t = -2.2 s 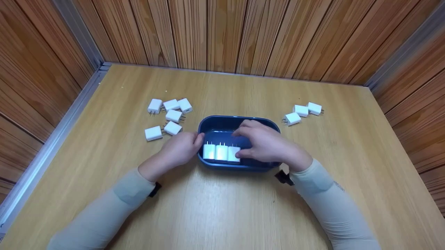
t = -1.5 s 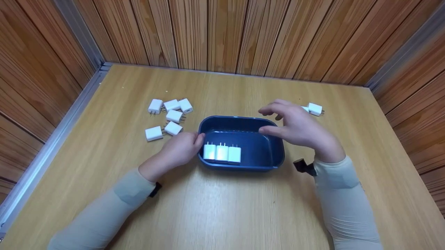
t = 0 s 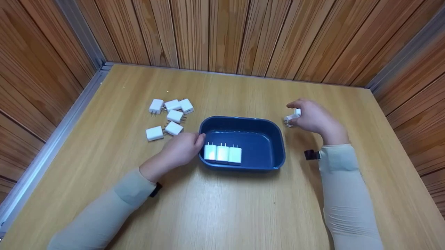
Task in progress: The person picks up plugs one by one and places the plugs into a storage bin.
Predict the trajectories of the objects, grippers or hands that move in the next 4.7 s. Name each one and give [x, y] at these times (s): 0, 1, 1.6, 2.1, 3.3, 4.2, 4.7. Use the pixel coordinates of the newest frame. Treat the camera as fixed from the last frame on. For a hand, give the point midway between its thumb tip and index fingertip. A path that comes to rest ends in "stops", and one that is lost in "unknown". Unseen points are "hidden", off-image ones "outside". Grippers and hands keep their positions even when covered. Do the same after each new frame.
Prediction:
white plug adapter: [291, 120] [290, 120] [290, 121] [289, 122] [290, 115] [283, 114] [275, 118]
right hand: [291, 115] [293, 120] [291, 122] [290, 122] [290, 115] [282, 114] [274, 118]

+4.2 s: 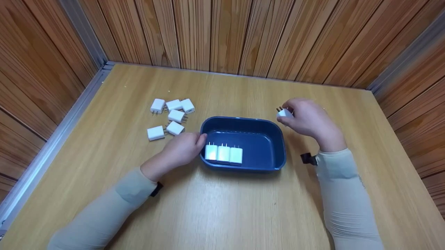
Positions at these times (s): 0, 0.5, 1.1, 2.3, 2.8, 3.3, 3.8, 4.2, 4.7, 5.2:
white plug adapter: [284, 115] [276, 119] [264, 130] [253, 148] [251, 151] [251, 152] [250, 154] stops
right hand: [284, 115] [275, 119] [263, 130] [252, 148] [251, 151] [250, 153] [251, 155] [254, 154] [252, 156] [251, 156]

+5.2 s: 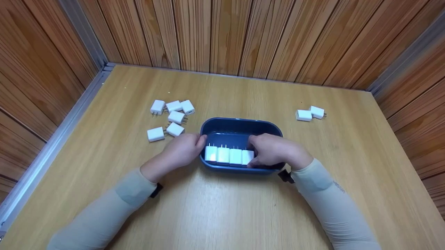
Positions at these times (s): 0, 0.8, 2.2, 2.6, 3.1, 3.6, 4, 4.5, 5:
right hand: [251, 157] [251, 152] [281, 109] [289, 105] [294, 104] [298, 106] [300, 107] [300, 108] [297, 111]

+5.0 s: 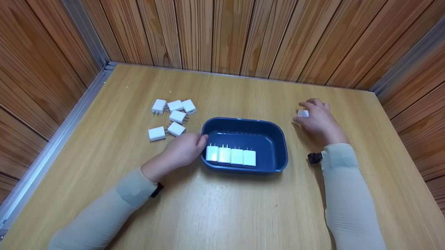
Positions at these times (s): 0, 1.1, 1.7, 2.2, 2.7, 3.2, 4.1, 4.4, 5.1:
white plug adapter: [304, 115] [302, 115] [302, 116] [302, 117] [302, 117] [297, 113] [283, 111] [279, 118] [269, 138]
right hand: [299, 111] [299, 115] [299, 118] [300, 118] [302, 119] [297, 115] [283, 112] [278, 119] [268, 139]

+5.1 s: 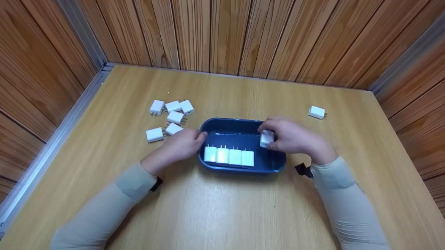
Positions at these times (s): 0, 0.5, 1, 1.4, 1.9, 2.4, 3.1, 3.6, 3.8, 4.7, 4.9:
white plug adapter: [267, 138] [263, 150] [261, 154] [260, 156] [260, 158] stops
right hand: [267, 139] [263, 151] [260, 153] [258, 155] [257, 157] [258, 157] [263, 141] [292, 108] [302, 104] [321, 103] [321, 104]

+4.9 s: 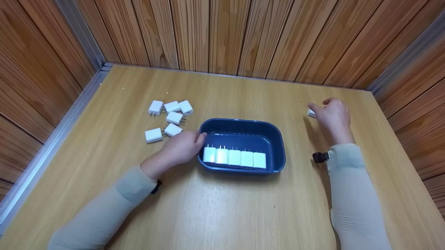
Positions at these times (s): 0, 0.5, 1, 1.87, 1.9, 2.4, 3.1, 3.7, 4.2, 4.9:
white plug adapter: [313, 112] [313, 112] [313, 111] [314, 109] [314, 109] [313, 110] [313, 111] [307, 109] [301, 106] [286, 108]
right hand: [320, 104] [320, 109] [316, 113] [316, 114] [316, 114] [316, 116] [314, 119] [309, 111] [303, 105] [288, 108]

